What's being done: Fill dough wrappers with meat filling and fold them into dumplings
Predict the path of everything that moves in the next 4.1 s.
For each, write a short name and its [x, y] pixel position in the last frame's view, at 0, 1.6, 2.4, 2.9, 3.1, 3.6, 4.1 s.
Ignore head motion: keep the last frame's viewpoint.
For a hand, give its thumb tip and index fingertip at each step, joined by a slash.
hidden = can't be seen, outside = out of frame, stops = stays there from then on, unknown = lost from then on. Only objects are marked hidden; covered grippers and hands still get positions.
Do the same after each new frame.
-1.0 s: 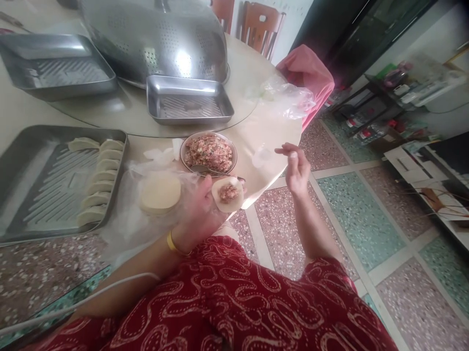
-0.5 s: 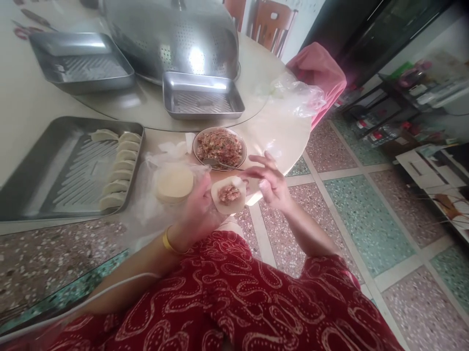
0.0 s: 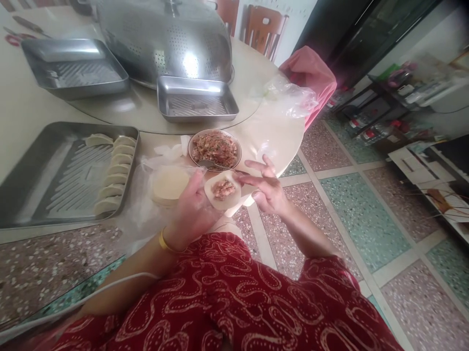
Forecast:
dumpling wrapper with meat filling: hidden [218, 182] [215, 188] [213, 193] [218, 189] [226, 186] hidden
right hand: [259, 189]/[240, 182] [253, 193]/[245, 187] [259, 181]/[239, 171] [213, 206]/[196, 195] [234, 192]/[218, 184] [271, 146]/[264, 149] [246, 191]/[231, 178]

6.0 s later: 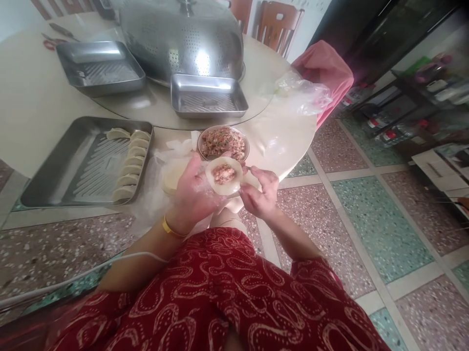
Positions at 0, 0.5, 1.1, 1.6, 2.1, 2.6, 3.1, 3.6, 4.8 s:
dumpling wrapper with meat filling: [224, 175] [227, 179] [224, 182] [223, 184] [219, 185] [221, 187] [223, 185] [219, 180] [212, 182]
left hand: [199, 152]/[235, 155] [222, 158]/[247, 168] [236, 186]/[236, 194] [234, 192]/[236, 196] [232, 189]/[232, 192] [225, 181]/[238, 185] unknown
right hand: [242, 188]/[236, 189] [228, 192]/[229, 196] [227, 199]/[226, 202] [227, 201]/[223, 204] [226, 198]/[221, 199] [228, 191]/[223, 191] [225, 184]/[217, 180] [229, 178]/[225, 178] [218, 184]/[212, 177]

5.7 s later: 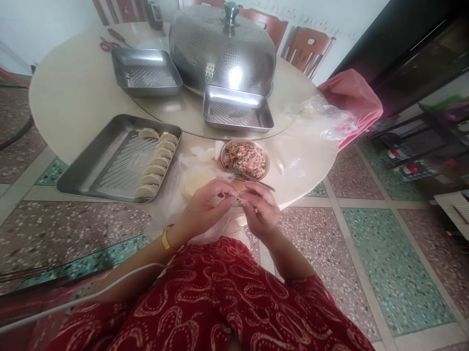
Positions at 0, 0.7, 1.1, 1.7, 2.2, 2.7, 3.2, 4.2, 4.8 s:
dumpling wrapper with meat filling: [235, 197] [232, 200] [230, 202] [232, 199] [231, 200] [228, 199] [225, 203] [223, 200] [221, 199]
left hand: [234, 198]/[234, 199] [228, 197]/[227, 200] [229, 199]/[228, 202] [229, 199]/[227, 198] [227, 197]/[227, 201] [220, 196]/[220, 202] [222, 198]/[221, 203] [222, 203]/[219, 200] [220, 202]/[218, 200]
right hand: [243, 201]/[238, 196] [242, 202]/[236, 198] [235, 205]/[231, 200] [242, 200]/[236, 196] [236, 202]/[232, 193] [236, 202]/[229, 198] [229, 204]/[224, 203] [230, 199]/[225, 196] [228, 199]/[220, 194]

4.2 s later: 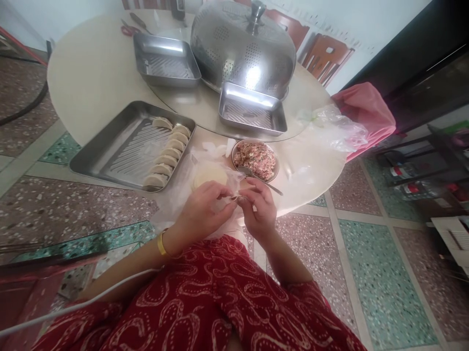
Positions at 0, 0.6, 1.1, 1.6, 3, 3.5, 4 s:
left hand: [234, 200]/[230, 198] [232, 200]/[230, 197] [234, 197]/[236, 184] [233, 191]/[235, 187] [240, 200]/[244, 189] [242, 200]/[245, 190] [244, 203]/[247, 193]
right hand: [241, 198]/[237, 194] [240, 197]/[232, 191] [240, 191]/[228, 175] [249, 194]/[243, 189] [246, 204]/[247, 202] [247, 205]/[247, 207] [248, 205]/[248, 199]

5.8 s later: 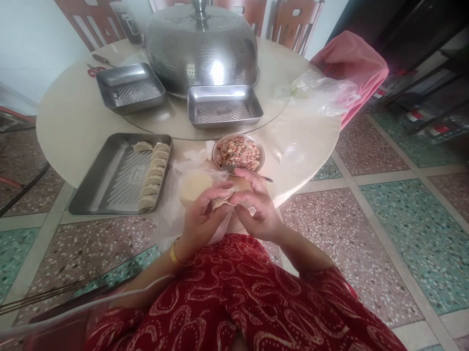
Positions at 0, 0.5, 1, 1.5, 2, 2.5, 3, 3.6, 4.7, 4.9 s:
dumpling wrapper with meat filling: [223, 201] [223, 201] [227, 200] [230, 201] [230, 199] [227, 198] [232, 197] [237, 202] [240, 199] [239, 199]
left hand: [230, 207]/[230, 195] [229, 207]/[229, 195] [229, 205]/[224, 198] [235, 207]/[230, 201] [234, 201]/[233, 201] [234, 200]/[232, 193] [238, 198]/[236, 192] [244, 206]/[243, 202] [245, 199]/[242, 195] [244, 200]/[241, 193]
right hand: [239, 207]/[229, 207] [245, 205]/[227, 203] [245, 198]/[237, 196] [242, 195]/[238, 196] [240, 195]/[236, 197] [244, 197]/[233, 204] [248, 197]/[246, 199] [248, 196]/[245, 202] [255, 199]/[249, 198] [255, 198]/[246, 199]

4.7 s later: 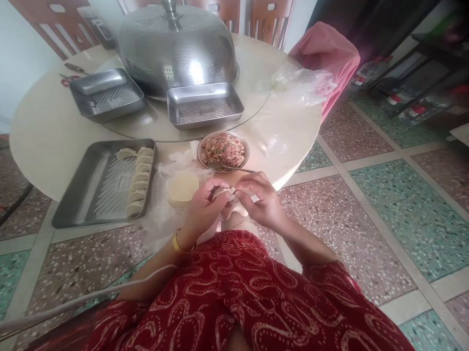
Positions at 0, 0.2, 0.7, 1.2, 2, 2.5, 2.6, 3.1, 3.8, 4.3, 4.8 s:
dumpling wrapper with meat filling: [224, 194] [223, 194] [218, 188] [223, 194] [228, 196] [230, 195] [232, 195] [242, 213] [261, 220] stops
left hand: [229, 193]/[226, 190] [229, 194]/[226, 189] [222, 184]/[223, 181] [230, 191]/[229, 187] [233, 196]/[235, 190] [234, 194]/[235, 191] [233, 194]/[235, 191] [247, 213]/[251, 214] [267, 224]/[266, 220] [270, 232]/[276, 219] [266, 223]/[269, 216]
right hand: [238, 192]/[232, 192] [238, 191]/[229, 193] [239, 189]/[229, 179] [240, 194]/[233, 194] [241, 194]/[238, 195] [241, 196]/[238, 191] [238, 197]/[238, 190] [261, 175]/[226, 181] [267, 182]/[247, 188] [267, 185]/[253, 187] [267, 185]/[250, 183]

